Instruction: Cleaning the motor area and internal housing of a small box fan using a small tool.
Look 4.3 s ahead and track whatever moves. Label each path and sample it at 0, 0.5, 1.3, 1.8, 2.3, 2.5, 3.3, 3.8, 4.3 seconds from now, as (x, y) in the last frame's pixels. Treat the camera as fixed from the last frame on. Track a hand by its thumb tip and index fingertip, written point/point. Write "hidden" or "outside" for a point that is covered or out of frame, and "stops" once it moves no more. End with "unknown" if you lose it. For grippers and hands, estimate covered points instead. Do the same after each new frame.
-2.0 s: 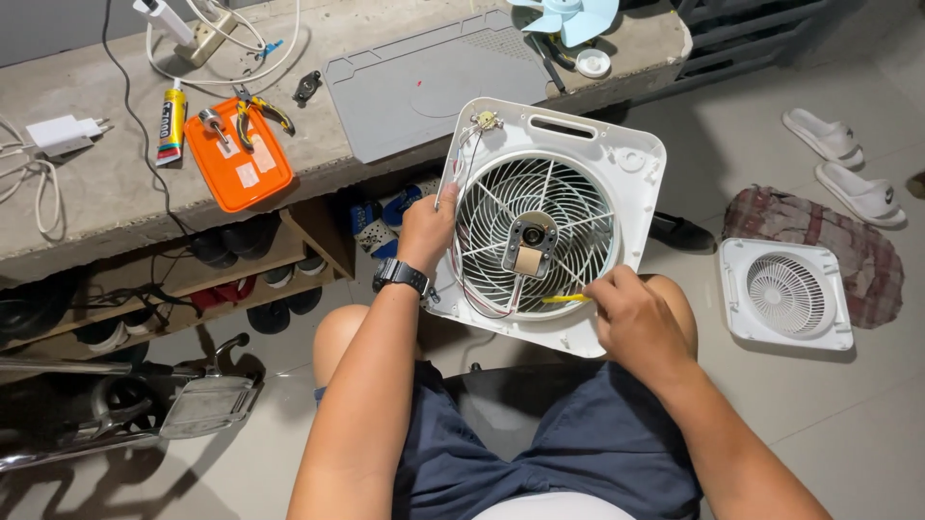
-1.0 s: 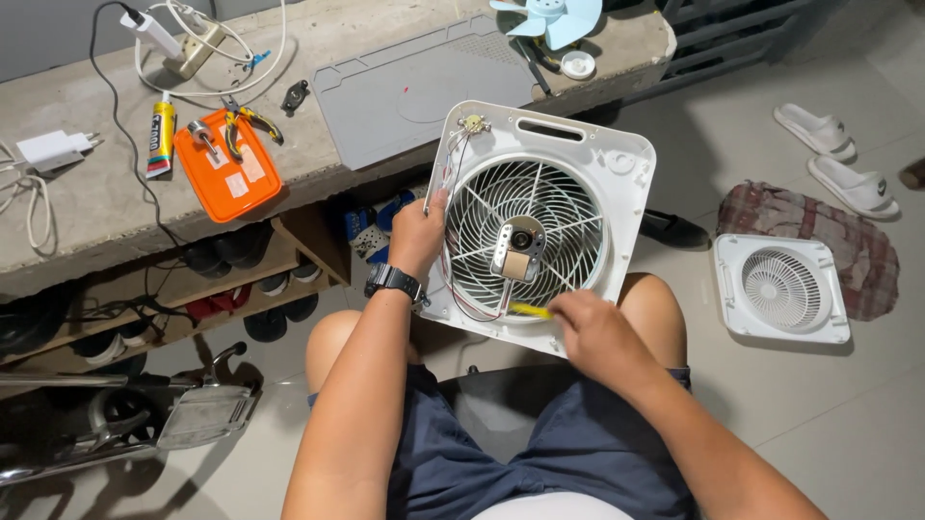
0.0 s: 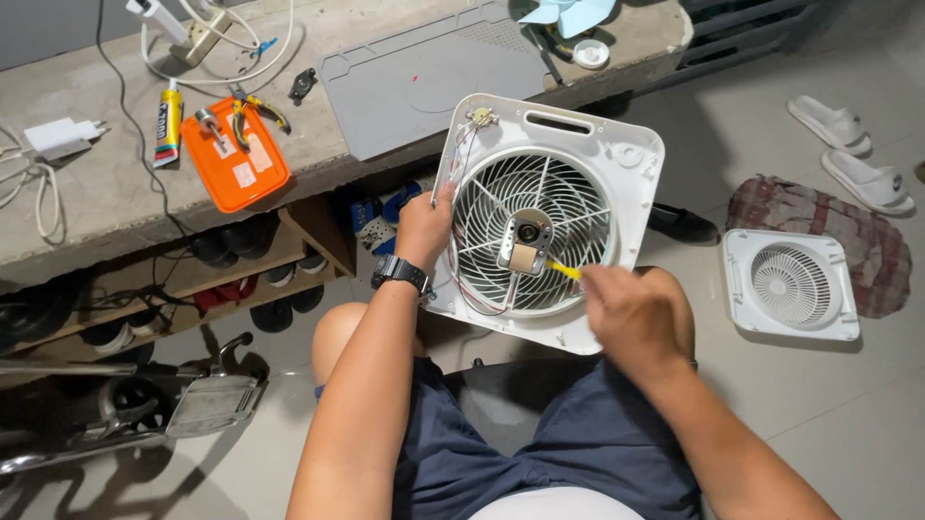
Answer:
small yellow brush: (569, 272) (549, 303) (574, 281) (570, 280) (568, 283) (556, 307) (575, 284) (548, 307) (547, 307)
right hand: (590, 286)/(582, 279) (570, 313)/(560, 305) (600, 294)/(592, 286) (594, 299)/(583, 290) (590, 310)/(585, 302) (572, 324)/(574, 318) (602, 304)/(599, 297) (568, 310)/(566, 309) (568, 309)/(566, 305)

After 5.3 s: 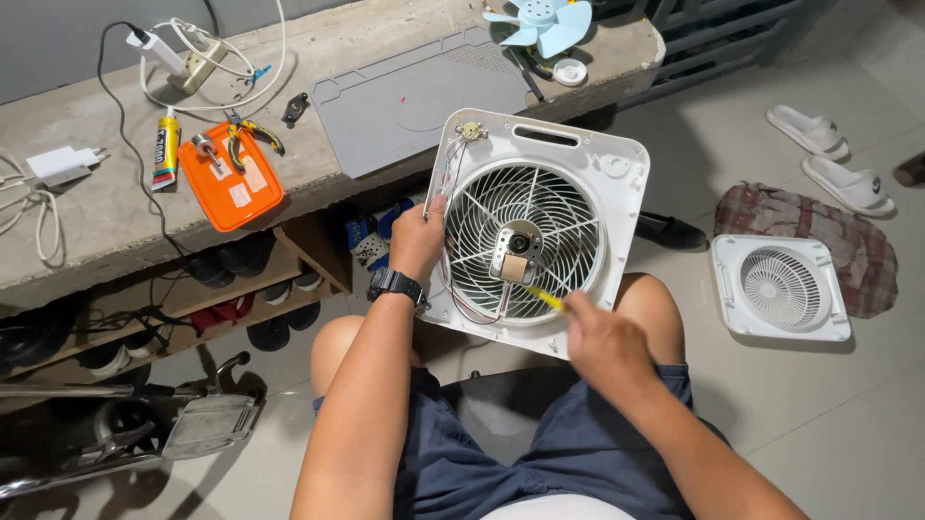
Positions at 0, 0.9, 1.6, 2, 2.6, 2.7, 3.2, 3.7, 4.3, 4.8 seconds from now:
small yellow brush: (551, 300) (546, 313) (586, 266) (587, 277) (572, 281) (565, 285) (546, 315) (569, 278) (553, 299) (541, 320)
right hand: (577, 321)/(563, 308) (569, 324)/(561, 318) (613, 251)/(607, 255) (612, 261)/(607, 266) (599, 285)/(581, 273) (593, 291)/(581, 287) (577, 316)/(563, 314) (601, 287)/(588, 277) (567, 313)/(564, 309) (565, 319)/(558, 316)

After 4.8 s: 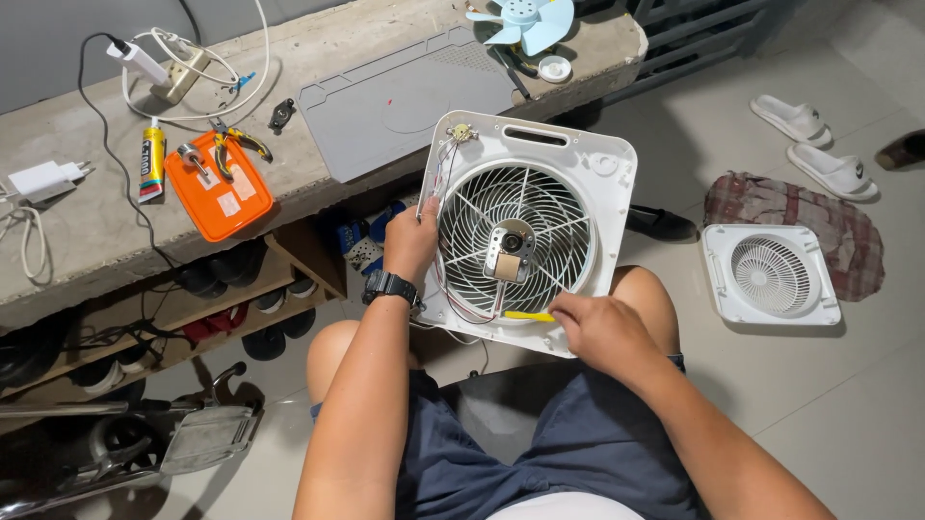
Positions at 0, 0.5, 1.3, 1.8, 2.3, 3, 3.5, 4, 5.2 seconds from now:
white box fan housing with motor: (522, 234) (522, 232) (524, 232) (524, 233) (524, 232) (522, 236) (524, 235) (524, 239) (549, 201)
small yellow brush: (535, 316) (551, 294) (567, 282) (555, 292) (570, 292) (559, 280) (542, 302) (553, 289) (627, 249)
left hand: (430, 200)/(436, 222) (429, 201)/(434, 220) (430, 200)/(436, 221) (430, 201)/(435, 219) (430, 201)/(435, 215) (433, 201)/(437, 221) (435, 202)/(438, 220) (433, 205)/(434, 224) (473, 188)/(474, 207)
right hand: (559, 314)/(552, 312) (576, 290)/(567, 286) (590, 277)/(590, 274) (572, 293)/(569, 288) (585, 294)/(594, 299) (583, 287)/(576, 280) (565, 305)/(557, 300) (576, 283)/(564, 276) (657, 249)/(647, 240)

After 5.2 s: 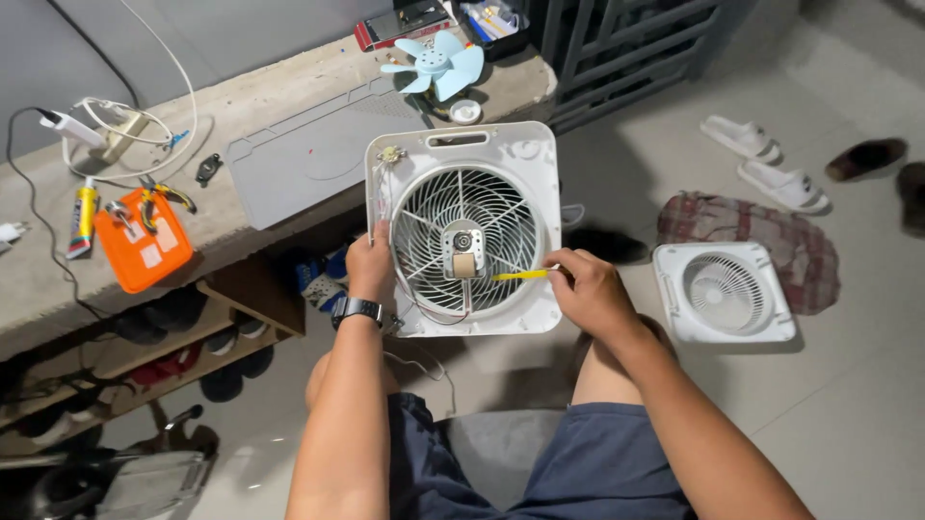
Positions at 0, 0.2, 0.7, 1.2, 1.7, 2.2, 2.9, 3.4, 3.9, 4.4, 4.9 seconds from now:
white box fan housing with motor: (464, 231) (472, 238) (504, 257) (474, 293) (481, 300) (496, 294) (499, 293) (505, 277) (493, 280) (461, 265) (476, 265)
small yellow brush: (528, 274) (541, 278) (563, 318) (551, 332) (535, 362) (552, 323) (554, 313) (555, 313) (544, 327) (557, 292) (542, 298)
left hand: (386, 223)/(394, 240) (391, 243)/(401, 259) (416, 250)/(418, 267) (397, 293)/(402, 308) (403, 292)/(407, 310) (418, 286)/(422, 305) (421, 289)/(424, 306) (417, 281)/(428, 303) (410, 286)/(418, 308) (393, 294)/(400, 313) (400, 286)/(406, 299)
right hand: (555, 273)/(545, 265) (568, 270)/(559, 267) (581, 301)/(571, 299) (570, 319)/(558, 318) (549, 347)/(537, 346) (566, 299)/(555, 296) (564, 290)/(557, 274) (566, 294)/(564, 282) (559, 315)/(555, 310) (580, 287)/(576, 286) (557, 306)/(564, 308)

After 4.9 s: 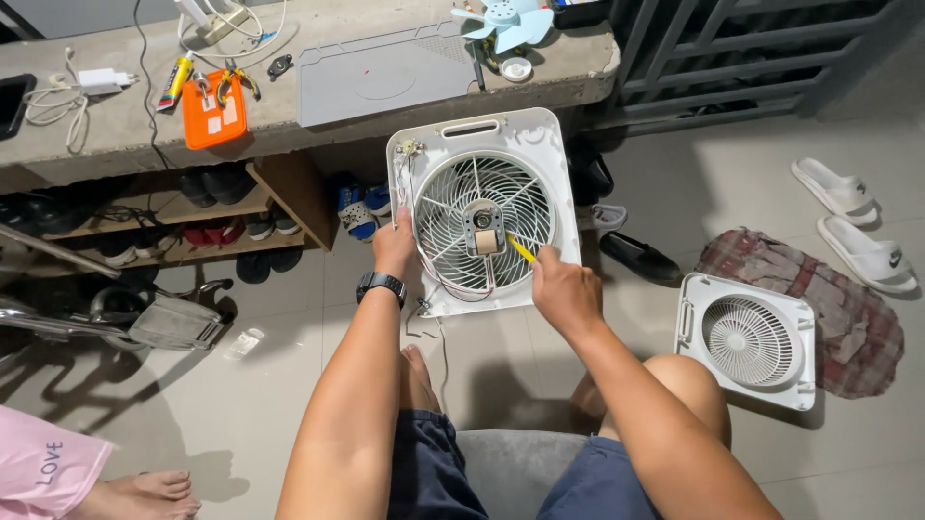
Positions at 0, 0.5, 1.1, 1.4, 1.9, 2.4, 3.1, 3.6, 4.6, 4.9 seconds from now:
white box fan housing with motor: (483, 214) (479, 227) (488, 246) (479, 245) (482, 245) (487, 245) (484, 232) (489, 234) (484, 251) (489, 249)
small yellow brush: (525, 253) (541, 252) (540, 255) (538, 271) (540, 253) (536, 258) (534, 258) (543, 252) (557, 274) (553, 266)
right hand: (535, 263)/(543, 269) (562, 258)/(560, 260) (556, 261)/(554, 265) (561, 271)/(558, 274) (562, 260)/(560, 266) (551, 267)/(552, 271) (555, 265)/(548, 261) (562, 260)/(557, 255) (584, 271)/(579, 277) (572, 270)/(571, 280)

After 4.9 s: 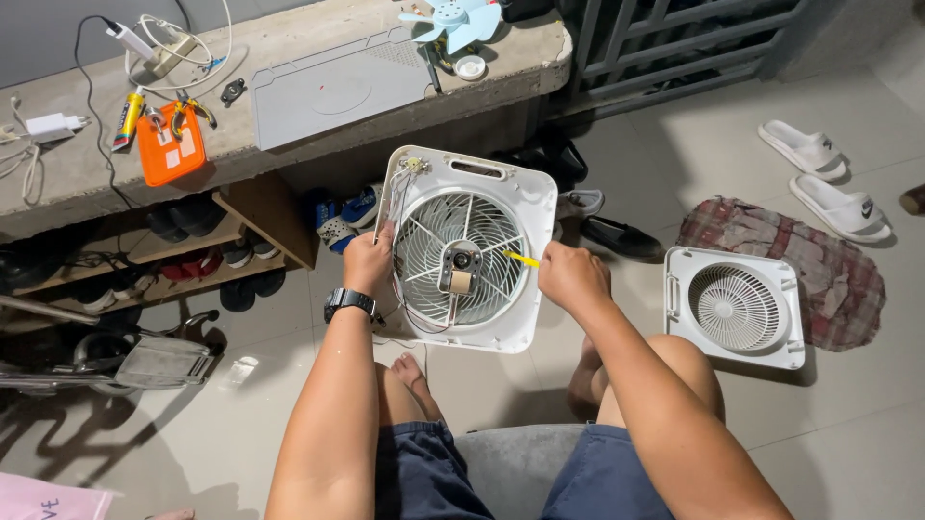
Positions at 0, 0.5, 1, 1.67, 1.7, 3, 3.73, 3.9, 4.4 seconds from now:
white box fan housing with motor: (464, 250) (470, 247) (464, 234) (471, 238) (471, 238) (469, 257) (457, 268) (464, 275) (477, 283)
small yellow brush: (528, 260) (526, 274) (513, 266) (541, 239) (534, 239) (508, 257) (535, 234) (512, 243) (498, 269)
left hand: (388, 228)/(393, 249) (393, 230)/(396, 247) (383, 226)/(387, 244) (395, 223)/(395, 243) (396, 223)/(395, 243) (395, 233)/(396, 255) (380, 239)/(383, 259) (389, 242)/(393, 259) (418, 248)/(414, 264)
right hand: (546, 262)/(547, 272) (546, 274)/(541, 284) (537, 268)/(531, 271) (557, 237)/(552, 232) (552, 240)/(547, 233) (529, 267)/(521, 257) (552, 242)/(547, 232) (534, 249)/(526, 239) (521, 277)/(510, 273)

